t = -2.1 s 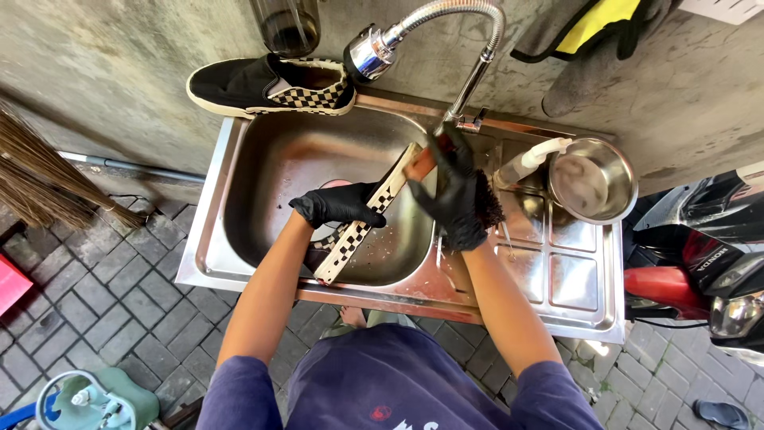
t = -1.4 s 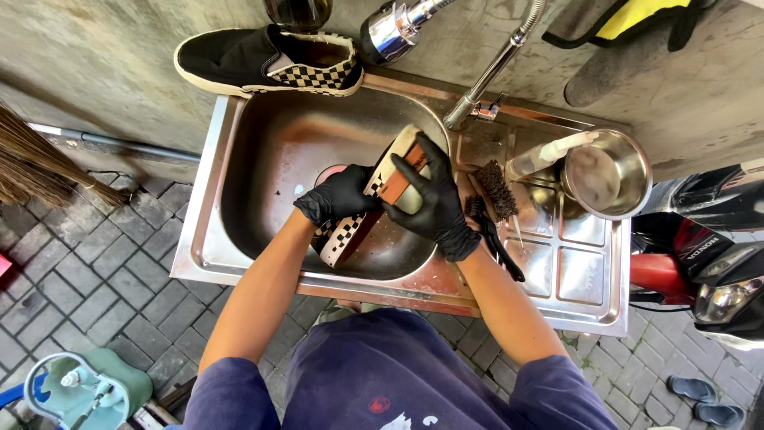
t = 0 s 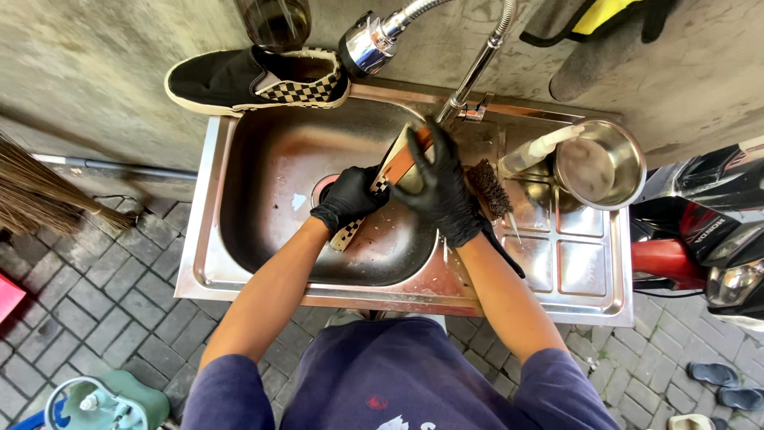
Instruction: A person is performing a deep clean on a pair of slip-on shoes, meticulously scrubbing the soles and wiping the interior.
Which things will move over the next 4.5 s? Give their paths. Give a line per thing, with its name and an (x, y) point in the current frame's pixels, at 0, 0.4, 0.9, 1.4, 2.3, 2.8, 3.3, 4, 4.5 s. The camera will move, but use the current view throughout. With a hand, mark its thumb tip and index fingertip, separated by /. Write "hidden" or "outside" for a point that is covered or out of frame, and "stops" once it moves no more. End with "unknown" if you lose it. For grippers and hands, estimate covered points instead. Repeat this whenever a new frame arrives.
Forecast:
black checkered slip-on shoe: (372, 189) (365, 186) (372, 185) (362, 185) (359, 185) stops
orange wooden scrub brush: (408, 156) (405, 157) (415, 156) (423, 137) (420, 133) (383, 168) (390, 164) (394, 160) (394, 159)
left hand: (392, 195)/(381, 176) (387, 189)/(375, 166) (395, 185)/(389, 169) (380, 191)/(374, 174) (378, 194)/(368, 181) (378, 196)/(370, 179) (382, 193)/(374, 174) (376, 195)/(365, 184) (378, 191)/(371, 170)
right hand: (386, 177)/(403, 126) (389, 182)/(403, 125) (394, 184)/(415, 128) (399, 165)/(423, 107) (391, 149)/(431, 100) (371, 200)/(373, 142) (368, 208)/(392, 133) (382, 203)/(395, 131) (373, 195)/(394, 129)

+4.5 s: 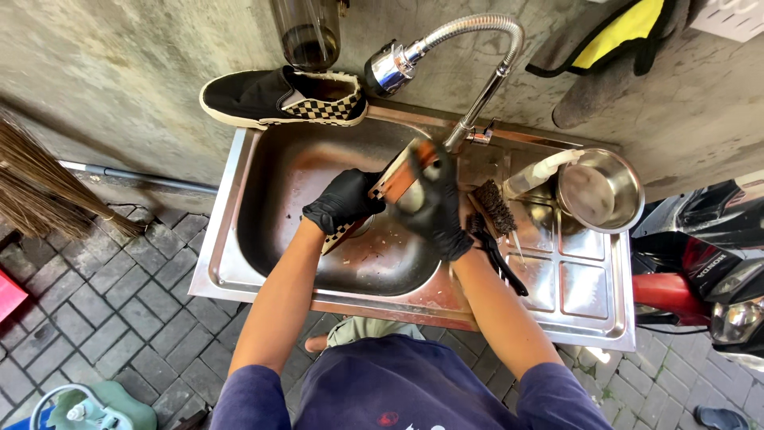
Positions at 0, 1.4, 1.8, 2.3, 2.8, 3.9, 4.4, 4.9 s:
orange wooden scrub brush: (408, 172) (396, 181) (427, 159) (398, 179) (432, 156) (398, 180) (433, 152) (397, 179)
left hand: (390, 203)/(385, 184) (382, 204)/(376, 188) (385, 203)/(378, 186) (382, 204)/(379, 181) (388, 207)/(388, 182) (384, 208)/(383, 176) (385, 198)/(383, 168) (382, 206)/(385, 173)
right hand: (387, 205)/(409, 144) (386, 219)/(394, 156) (400, 178)/(428, 131) (383, 212)/(396, 156) (404, 174)/(440, 127) (382, 205)/(393, 155) (405, 170)/(441, 123) (382, 204)/(393, 152)

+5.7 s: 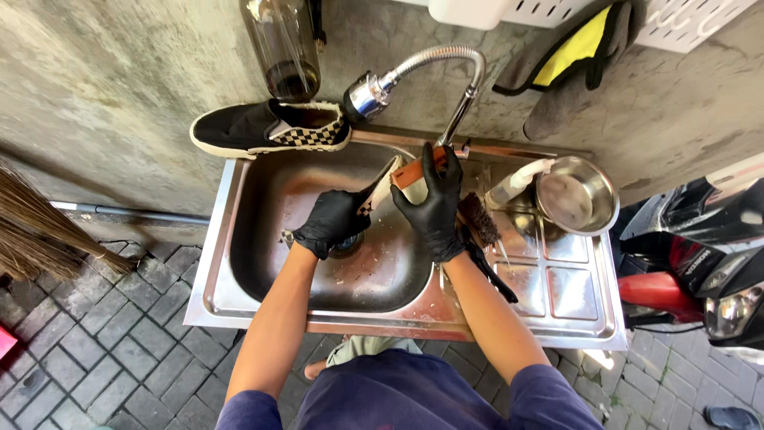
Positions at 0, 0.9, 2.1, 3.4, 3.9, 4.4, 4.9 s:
orange wooden scrub brush: (419, 168) (405, 178) (395, 184) (409, 175) (390, 199) (408, 178) (391, 203)
left hand: (370, 218)/(373, 187) (371, 221)/(373, 203) (365, 217)/(363, 187) (367, 220)/(370, 184) stops
right hand: (393, 181)/(429, 141) (382, 202)/(401, 155) (374, 209)/(395, 159) (384, 198)/(416, 149) (377, 233)/(387, 174) (384, 202)/(408, 148) (379, 229)/(380, 178)

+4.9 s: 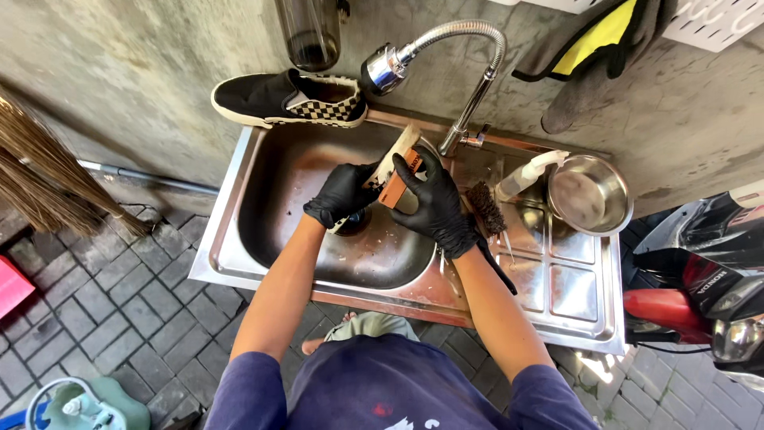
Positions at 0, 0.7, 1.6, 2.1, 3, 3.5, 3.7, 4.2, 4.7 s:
orange wooden scrub brush: (401, 179) (423, 162) (442, 154) (396, 184) (411, 164) (396, 180) (395, 185) (395, 182) (389, 183)
left hand: (380, 190)/(383, 165) (385, 194)/(392, 170) (392, 196)/(396, 168) (388, 196)/(392, 161) (384, 198)/(384, 171) (386, 201)/(383, 181) (383, 204)/(386, 179) (388, 201)/(386, 173) (384, 191)/(377, 161)
right hand: (387, 205)/(392, 152) (398, 185)/(426, 137) (412, 172)/(448, 127) (380, 210)/(390, 161) (414, 152)/(454, 111) (379, 207)/(391, 147) (375, 216)/(391, 158) (374, 209)/(392, 157) (372, 212)/(384, 162)

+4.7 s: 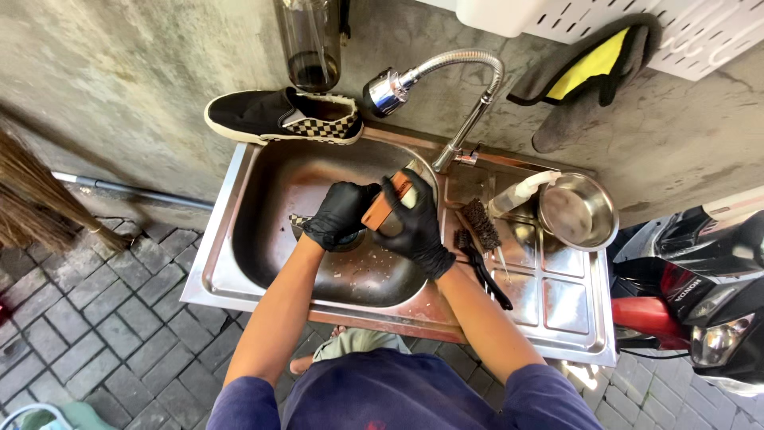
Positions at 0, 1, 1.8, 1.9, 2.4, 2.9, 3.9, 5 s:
orange wooden scrub brush: (387, 201) (393, 192) (416, 177) (417, 179) (425, 172) (417, 175) (430, 177) (413, 188)
left hand: (380, 207)/(372, 178) (379, 216)/(379, 189) (378, 216)/(377, 189) (378, 210)/(376, 185) (378, 217)/(375, 187) (380, 215)/(376, 189) (386, 218)/(380, 192) (377, 214)/(374, 189)
right hand: (370, 230)/(382, 181) (369, 206)/(398, 160) (393, 188)/(418, 154) (382, 204)/(404, 162) (393, 184)/(433, 148) (388, 192)/(424, 150) (397, 189)/(436, 149) (379, 195)/(417, 175)

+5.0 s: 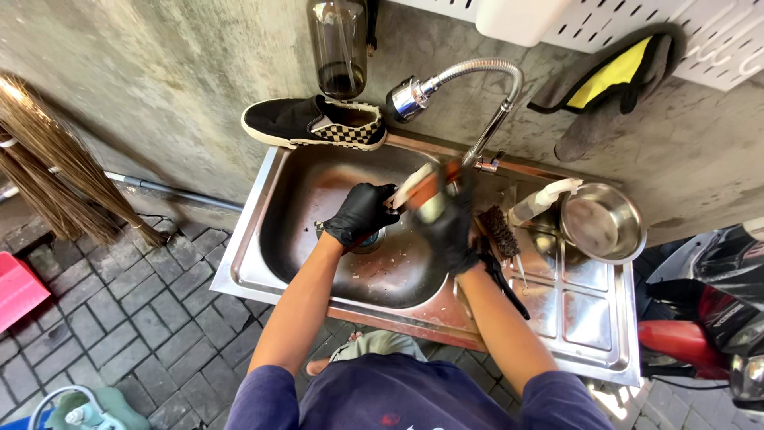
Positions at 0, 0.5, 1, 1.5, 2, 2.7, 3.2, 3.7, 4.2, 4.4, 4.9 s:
orange wooden scrub brush: (433, 185) (438, 180) (450, 171) (434, 183) (415, 194) (449, 172) (442, 175) (472, 180) (468, 182) (465, 181) (434, 185)
right hand: (400, 191)/(437, 172) (413, 194)/(446, 157) (421, 184)/(458, 147) (410, 204)/(435, 159) (393, 226)/(414, 171) (421, 185)/(458, 148) (417, 195)/(446, 152) (475, 194)/(489, 159) (480, 192)/(482, 162) (452, 192)/(485, 159) (408, 203)/(450, 159)

